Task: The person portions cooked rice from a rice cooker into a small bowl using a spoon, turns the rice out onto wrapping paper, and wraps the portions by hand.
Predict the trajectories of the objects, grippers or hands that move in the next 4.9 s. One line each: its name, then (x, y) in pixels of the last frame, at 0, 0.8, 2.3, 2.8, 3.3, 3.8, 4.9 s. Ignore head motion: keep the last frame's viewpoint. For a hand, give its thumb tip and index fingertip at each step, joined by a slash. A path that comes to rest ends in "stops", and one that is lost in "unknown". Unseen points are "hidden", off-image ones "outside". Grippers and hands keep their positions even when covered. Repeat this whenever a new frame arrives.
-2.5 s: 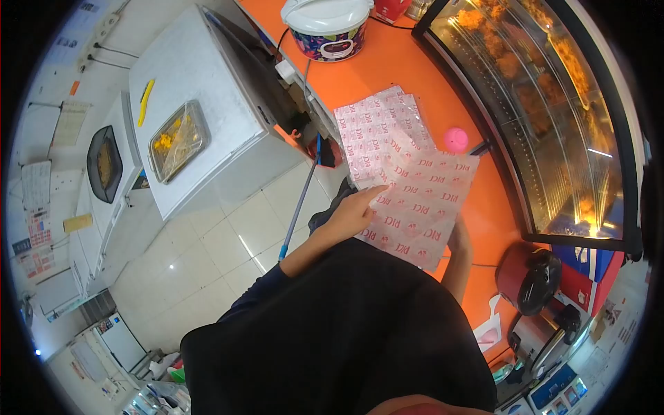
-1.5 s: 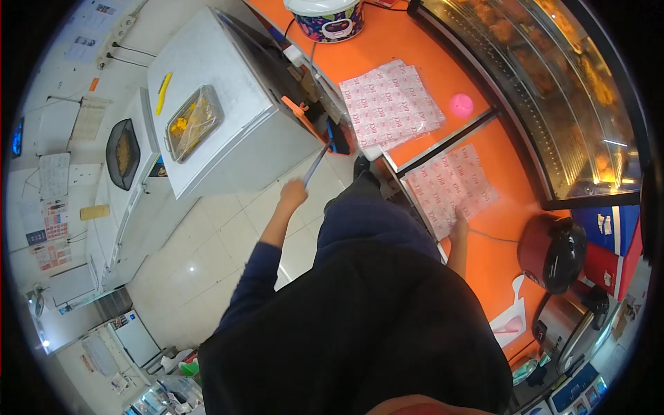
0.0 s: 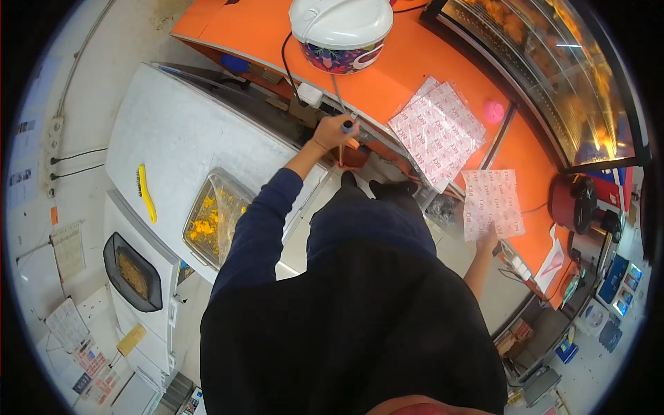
printed rice wrapping sheet: (492, 204) (490, 176) (447, 116) (434, 126) stops
blue-handled broom: (348, 133) (315, 138) hidden hidden hidden hidden (305, 148)
white rice paddle: (553, 232) (553, 232) (553, 232) (553, 232) (553, 232) (553, 232) (509, 166)
left hand: (357, 125)/(350, 125) (320, 140)/(311, 127) (420, 103)/(416, 101) (434, 76)/(439, 74) (430, 101)/(429, 80) (435, 136)/(454, 112) (424, 44)/(425, 25)
right hand: (494, 221)/(493, 217) (491, 197)/(489, 191) (488, 132)/(490, 132) (482, 160)/(482, 158) (464, 163)/(463, 159) (511, 188)/(510, 185) (491, 177)/(499, 166)

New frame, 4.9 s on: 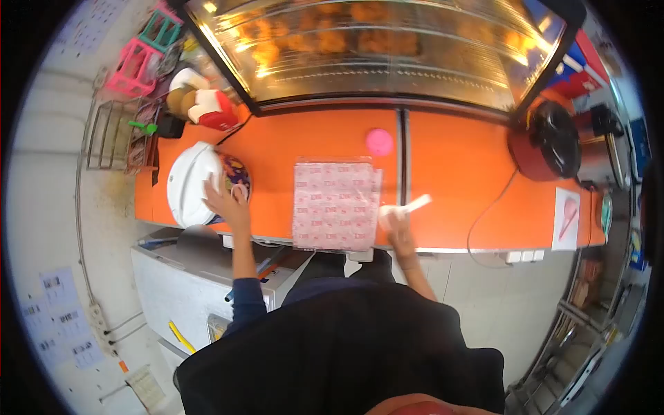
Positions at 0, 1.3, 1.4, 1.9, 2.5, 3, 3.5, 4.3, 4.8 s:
white rice paddle: (403, 210) (340, 218) stops
white rice cooker lid: (194, 185) (184, 121) (174, 124) stops
small pink bowl: (379, 142) (375, 141) (366, 135) (221, 229) (187, 174) (201, 188) (205, 198) (182, 183) (183, 186)
left hand: (236, 186)/(222, 172) (138, 98)/(142, 88) (125, 126)/(118, 114) (229, 236)/(212, 203) (201, 231)/(219, 219) (193, 223)/(213, 202) (193, 222)/(213, 200) (185, 200)/(168, 177) (189, 201)/(178, 176)
right hand: (390, 233)/(389, 219) (372, 152)/(376, 129) (359, 144)/(368, 123) (209, 228)/(216, 214) (194, 177)/(179, 170) (201, 203)/(201, 182) (199, 209)/(212, 193) (185, 164)/(191, 182) (342, 211)/(335, 203)

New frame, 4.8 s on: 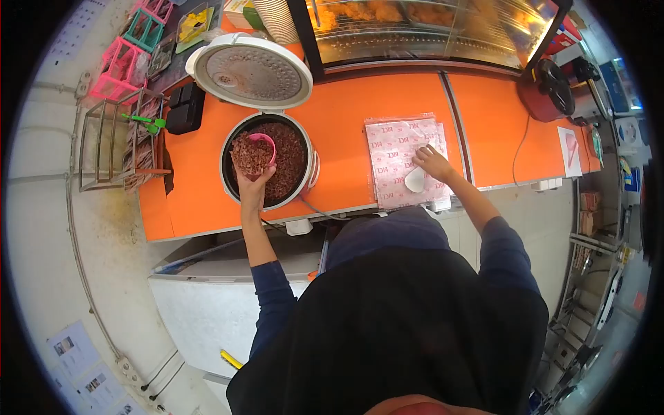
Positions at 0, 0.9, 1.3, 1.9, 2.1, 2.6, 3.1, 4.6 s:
white rice paddle: (418, 174) (270, 154) (262, 151) (260, 158) (266, 162) (251, 144) (255, 153) (251, 161)
small pink bowl: (256, 155) (248, 167) (253, 164) (251, 170) (254, 173) (251, 170) (246, 163) (241, 177)
portion of red rice: (251, 154) (246, 161) (255, 164) (252, 168) (253, 169) (252, 164) (247, 159) (243, 173)
left hand: (273, 169)/(244, 145) (269, 177)/(244, 152) (265, 182)/(247, 148) (265, 180)/(254, 155) (268, 187)/(258, 158) (272, 179)/(244, 155) (274, 167)/(233, 150) (265, 183)/(238, 160)
right hand: (422, 164)/(413, 157) (295, 153)/(273, 152) (287, 163)/(266, 157) (285, 161)/(261, 160) (290, 161)/(268, 162) (274, 158)/(256, 146) (275, 167)/(265, 158) (274, 168)/(251, 168)

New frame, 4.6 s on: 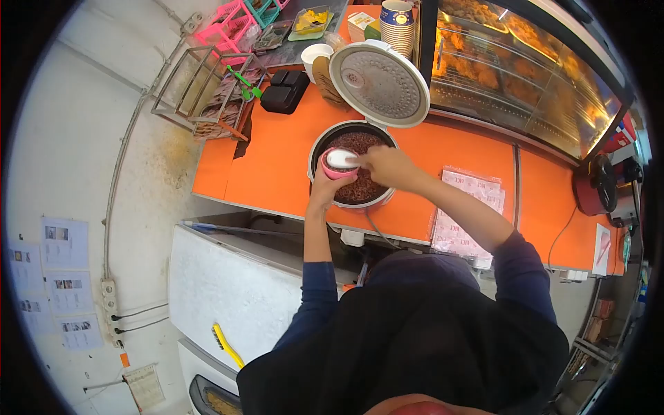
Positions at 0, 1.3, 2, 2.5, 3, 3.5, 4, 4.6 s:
printed rice wrapping sheet: (468, 213) (468, 213) (474, 212) (469, 217) (472, 213) (472, 222) (478, 225) (476, 218)
white rice paddle: (344, 159) (376, 151) stops
small pink bowl: (339, 165) (467, 208) (535, 233) stops
portion of red rice: (339, 164) hidden (473, 209) (473, 209) (473, 209) hidden hidden hidden
left hand: (357, 180)/(337, 151) (442, 249)/(456, 232) (444, 235)/(453, 233) (446, 207)/(441, 211) (466, 241)/(476, 223) (467, 243)/(471, 222) (462, 246)/(468, 233) (449, 223)/(454, 219)
right hand: (374, 169)/(352, 161) (464, 208)/(476, 194) (492, 241)/(490, 238) (490, 223)/(488, 226) (485, 209)/(486, 196) (477, 212)/(476, 212) (475, 232)/(474, 225) (481, 230)/(479, 225)

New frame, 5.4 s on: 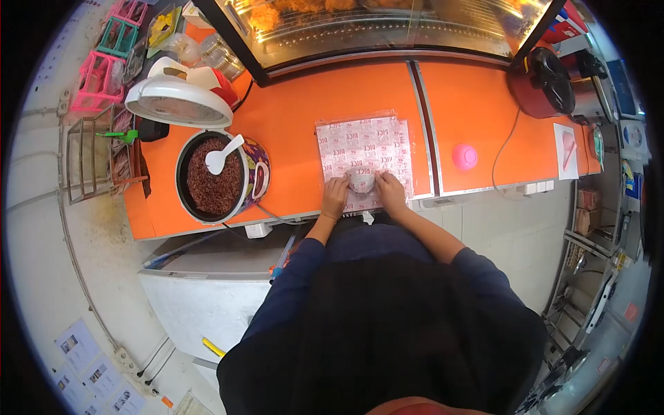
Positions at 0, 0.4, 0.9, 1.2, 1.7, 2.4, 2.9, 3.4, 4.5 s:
printed rice wrapping sheet: (361, 182) (349, 178) (364, 179) (421, 186) (486, 164) (501, 170) stops
plastic pack of rice wrappers: (359, 157) (359, 157) (359, 157) (359, 157) (359, 157) (368, 168) (394, 107) (418, 143) (495, 162)
left hand: (347, 191)/(347, 180) (349, 204)/(344, 186) (361, 209)/(353, 174) (385, 222)/(400, 195) (360, 213)/(370, 197) (372, 186)/(373, 179) (349, 173)/(335, 150) (424, 178)/(422, 171) (559, 226)/(563, 194)
right hand: (375, 184)/(376, 177) (336, 181)/(350, 163) (365, 162)/(357, 166) (435, 171)/(424, 171) (492, 162)/(496, 169) (399, 179)/(395, 173) (502, 110)/(487, 100) (486, 138)/(480, 128) (633, 205)/(612, 190)

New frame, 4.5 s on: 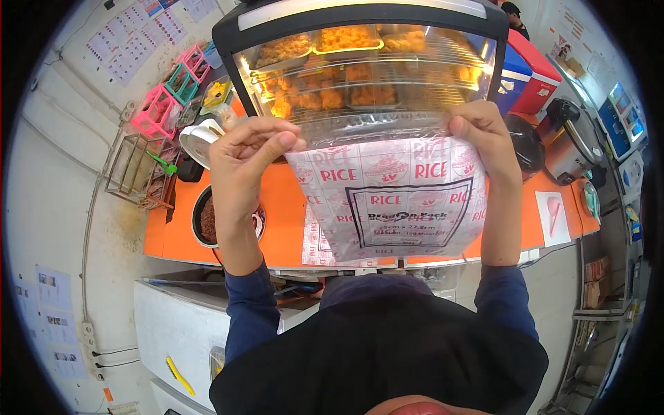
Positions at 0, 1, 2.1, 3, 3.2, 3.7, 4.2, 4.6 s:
plastic pack of rice wrappers: (392, 192) (358, 197) (387, 224) (355, 226) (365, 244) (365, 234) (369, 291) (375, 297)
left hand: (288, 139)/(288, 127) (363, 162)/(364, 154) (352, 194)/(356, 194) (326, 162)/(327, 162) (325, 153)/(325, 152) (361, 221)/(348, 213) (377, 299)/(354, 290) (362, 318)/(336, 306)
right hand: (451, 125)/(448, 142) (383, 170)/(383, 164) (387, 153)/(393, 142) (336, 195)/(343, 194) (343, 203)/(347, 201) (374, 220)/(369, 211) (385, 314)/(406, 290) (385, 329)/(408, 306)

